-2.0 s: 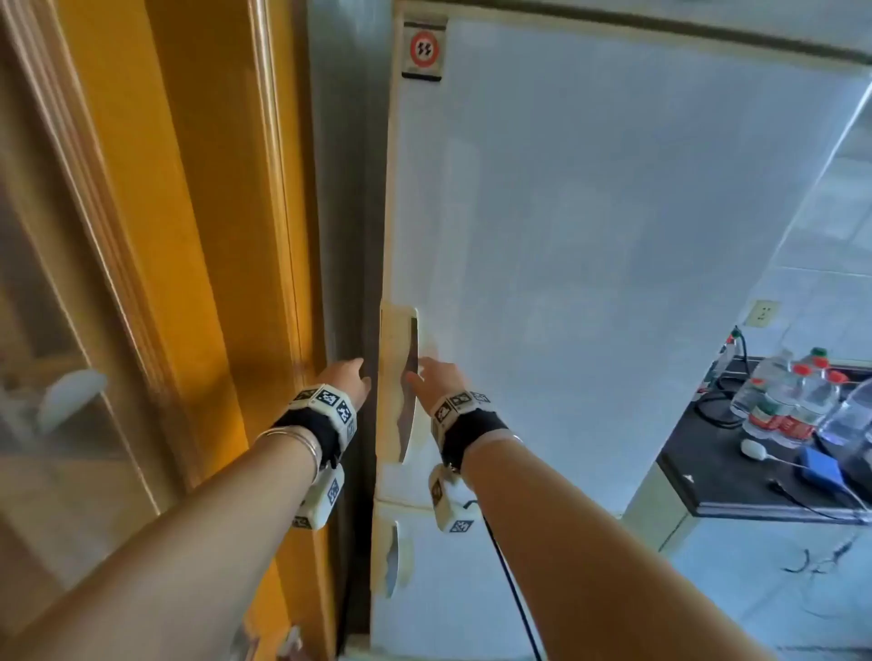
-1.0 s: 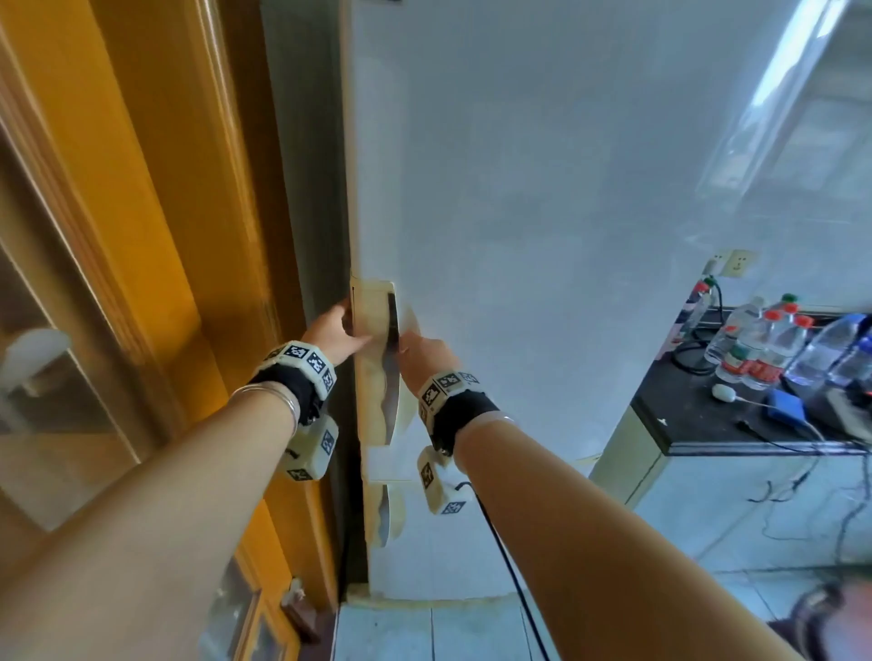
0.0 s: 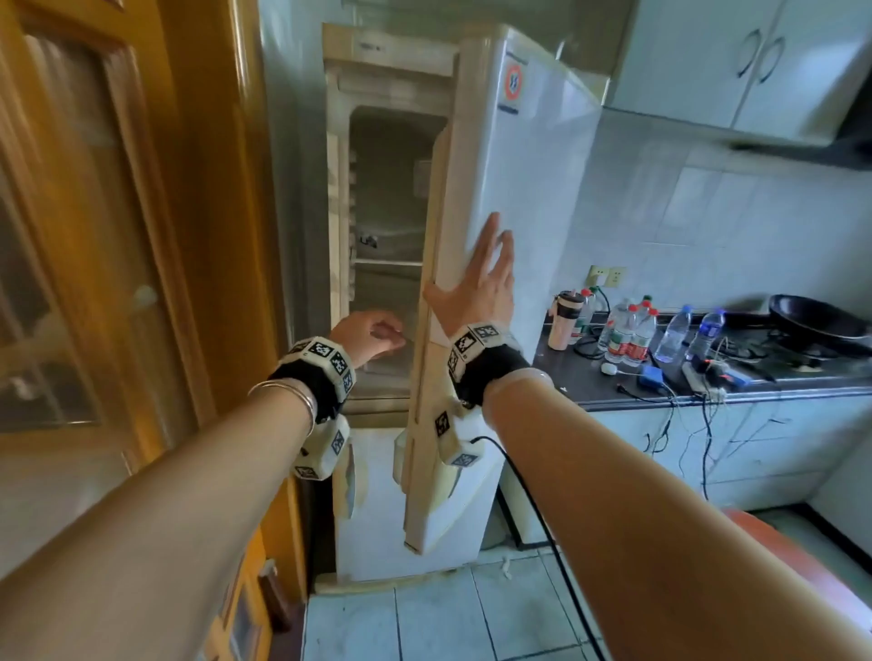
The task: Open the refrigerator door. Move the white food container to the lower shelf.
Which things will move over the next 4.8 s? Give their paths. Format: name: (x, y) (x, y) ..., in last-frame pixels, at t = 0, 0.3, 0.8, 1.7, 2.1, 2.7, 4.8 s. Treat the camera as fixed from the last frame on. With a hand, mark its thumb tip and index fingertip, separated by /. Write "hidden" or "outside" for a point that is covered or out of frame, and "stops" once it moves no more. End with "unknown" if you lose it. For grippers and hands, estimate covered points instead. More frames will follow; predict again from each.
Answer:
white refrigerator door: (497, 286) (530, 286) (638, 315) (693, 311) (555, 263) stops
white food container with label: (381, 243) (381, 243) (381, 243) (381, 243) (381, 243) (381, 243) (400, 239)
left hand: (402, 342)/(406, 333) (443, 385)/(436, 367) (538, 421)/(519, 400) (475, 387)/(467, 387) (396, 370)/(398, 363) (403, 278)/(399, 281) (389, 227)/(376, 237)
right hand: (429, 284)/(497, 216) (538, 308)/(596, 255) (756, 362)/(783, 329) (601, 329)/(620, 291) (464, 367)/(475, 350) (440, 280)/(445, 275) (410, 231)/(423, 237)

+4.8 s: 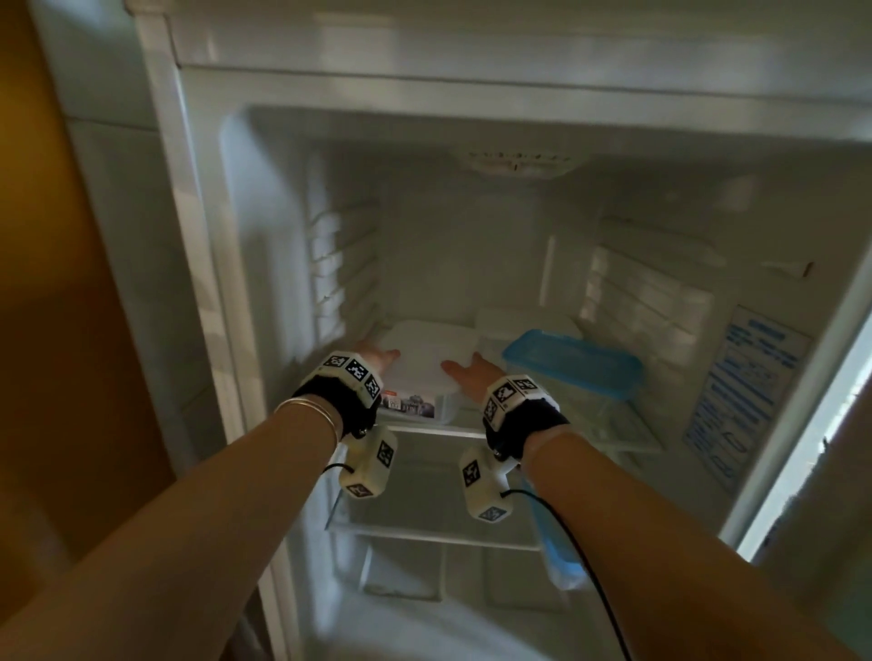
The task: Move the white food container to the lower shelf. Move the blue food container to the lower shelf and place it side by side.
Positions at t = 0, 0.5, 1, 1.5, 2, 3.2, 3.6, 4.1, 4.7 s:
white food container with label: (422, 368) (420, 378) (396, 458) (367, 607) (391, 517) (388, 469) (405, 494) stops
blue-lidded food container: (572, 371) (572, 371) (572, 371) (572, 371) (572, 371) (572, 371) (572, 371) (572, 371) (555, 363)
left hand: (398, 349)/(379, 361) (387, 369)/(373, 366) (366, 432)/(354, 416) (357, 543)/(354, 516) (373, 500)/(361, 484) (378, 475)/(371, 455) (380, 481)/(377, 471) (445, 466)/(446, 448) (524, 370)/(505, 352)
right hand: (439, 357)/(471, 358) (443, 370)/(465, 362) (440, 438)/(462, 420) (449, 552)/(477, 515) (440, 498)/(468, 473) (409, 475)/(438, 451) (423, 483)/(449, 459) (473, 482)/(492, 460) (599, 356)/(604, 361)

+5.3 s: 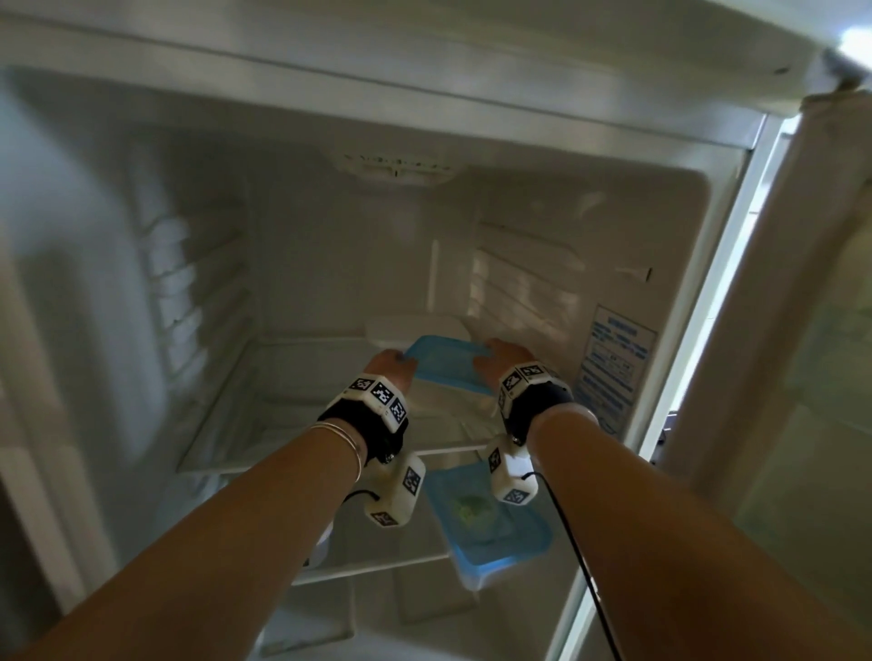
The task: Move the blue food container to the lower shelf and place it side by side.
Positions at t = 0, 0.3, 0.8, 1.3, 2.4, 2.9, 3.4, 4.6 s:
blue-lidded food container: (447, 371) (438, 377) (409, 381) (349, 384) (388, 471) (380, 525) (388, 526) (378, 537)
left hand: (409, 361)/(407, 372) (379, 358)/(376, 360) (373, 369)/(361, 359) (312, 383)/(300, 380) (325, 488)/(327, 486) (310, 570)/(327, 545) (320, 572)/(337, 531) (326, 557)/(328, 540)
right hand: (476, 358)/(487, 345) (475, 359)/(485, 350) (443, 370)/(448, 366) (381, 382)/(385, 386) (452, 494)/(444, 492) (441, 565)/(434, 553) (456, 580)/(446, 562) (424, 551)/(434, 530)

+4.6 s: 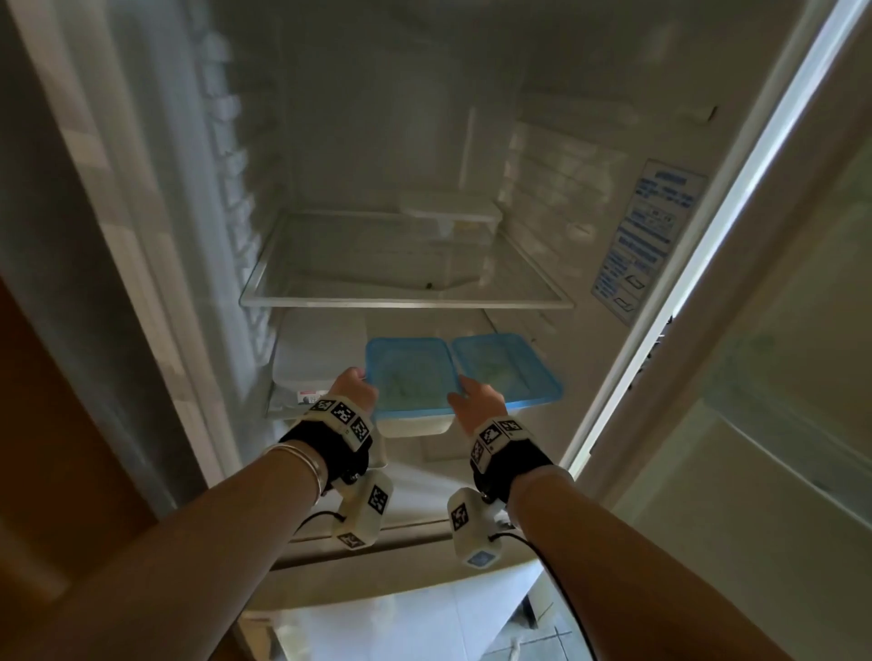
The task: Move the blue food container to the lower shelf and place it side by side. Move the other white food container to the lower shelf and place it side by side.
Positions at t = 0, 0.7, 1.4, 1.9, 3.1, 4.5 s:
blue-lidded food container: (411, 382) (408, 372) (407, 347) (415, 342) stops
plain white food container: (450, 214) (450, 214) (450, 214) (450, 214) (448, 212) (417, 252)
left hand: (368, 390)/(367, 381) (399, 407)/(388, 376) (394, 383)/(389, 356) (399, 369)/(399, 352) (420, 189)/(402, 187) (368, 225)/(354, 225)
right hand: (453, 391)/(460, 379) (423, 408)/(425, 368) (423, 382)/(423, 349) (430, 374)/(435, 358) (484, 205)/(498, 203) (455, 252)/(499, 231)

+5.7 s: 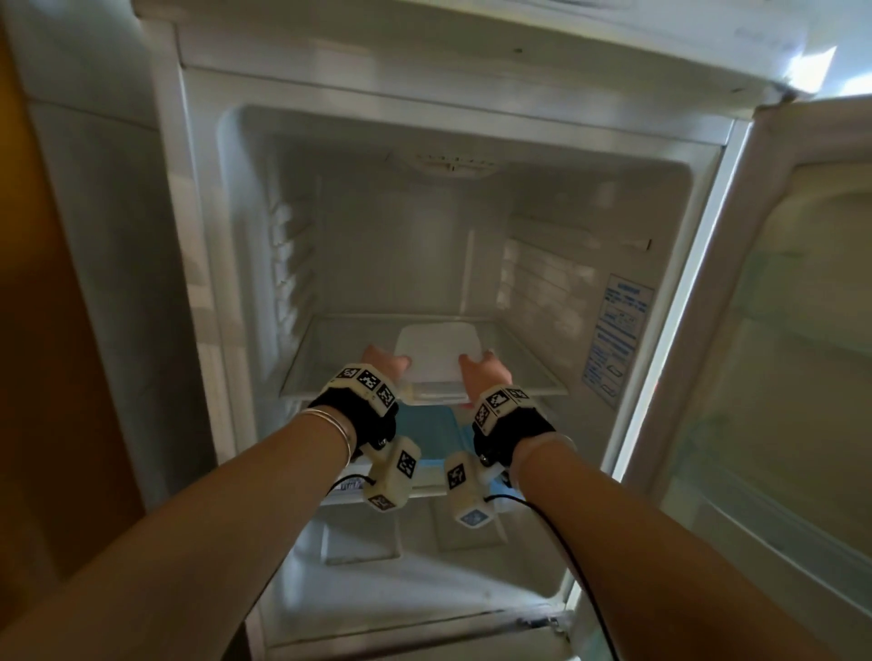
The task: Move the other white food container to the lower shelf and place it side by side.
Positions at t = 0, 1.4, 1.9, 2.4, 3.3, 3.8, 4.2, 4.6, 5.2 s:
plain white food container: (436, 357) (378, 440) (349, 432) stops
blue-lidded food container: (512, 455) (512, 455) (512, 455) (512, 455) (508, 454) (503, 444) (496, 431) stops
left hand: (410, 359)/(399, 375) (342, 445)/(339, 440) (315, 429)/(309, 414) (318, 430)/(305, 416) (507, 488)/(489, 458) (491, 474)/(484, 454) (476, 462)/(471, 442) stops
right hand: (456, 353)/(470, 362) (420, 429)/(421, 435) (376, 420)/(390, 412) (375, 419)/(387, 409) (529, 466)/(529, 464) (511, 476)/(516, 449) (504, 460)/(506, 438) stops

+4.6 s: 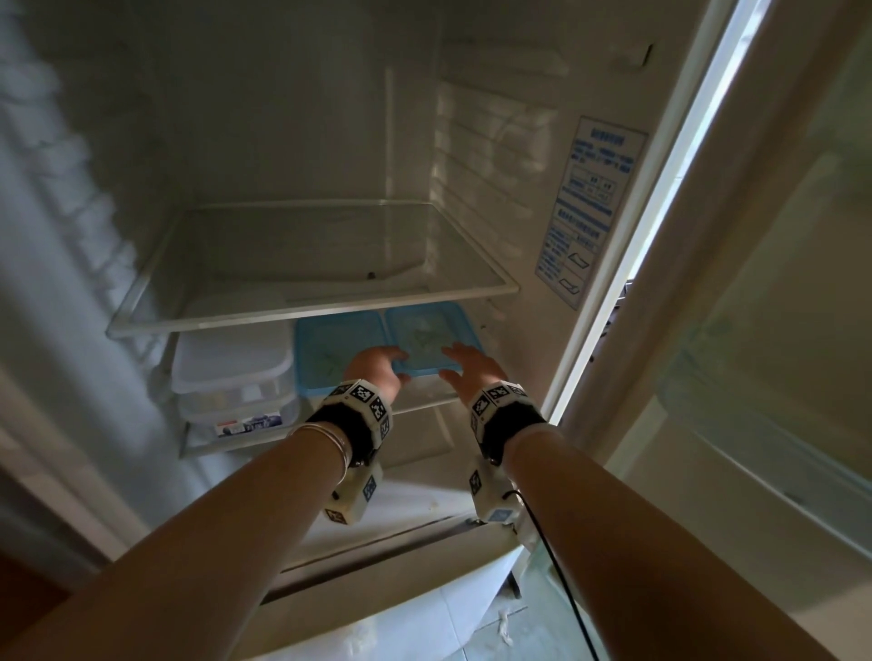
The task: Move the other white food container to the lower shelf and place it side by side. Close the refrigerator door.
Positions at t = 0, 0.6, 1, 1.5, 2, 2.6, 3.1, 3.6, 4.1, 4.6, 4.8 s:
white refrigerator door: (770, 341) (770, 341) (770, 341) (770, 341) (770, 341) (770, 341) (748, 346) (714, 361) (577, 374) (432, 280) (396, 254)
left hand: (406, 373)/(405, 353) (407, 378)/(406, 359) (394, 404)/(387, 375) (418, 588)/(410, 525) outside outside outside outside outside unknown
right hand: (442, 372)/(444, 345) (442, 370)/(444, 346) (442, 392)/(445, 370) (470, 589)/(473, 539) outside outside outside outside unknown

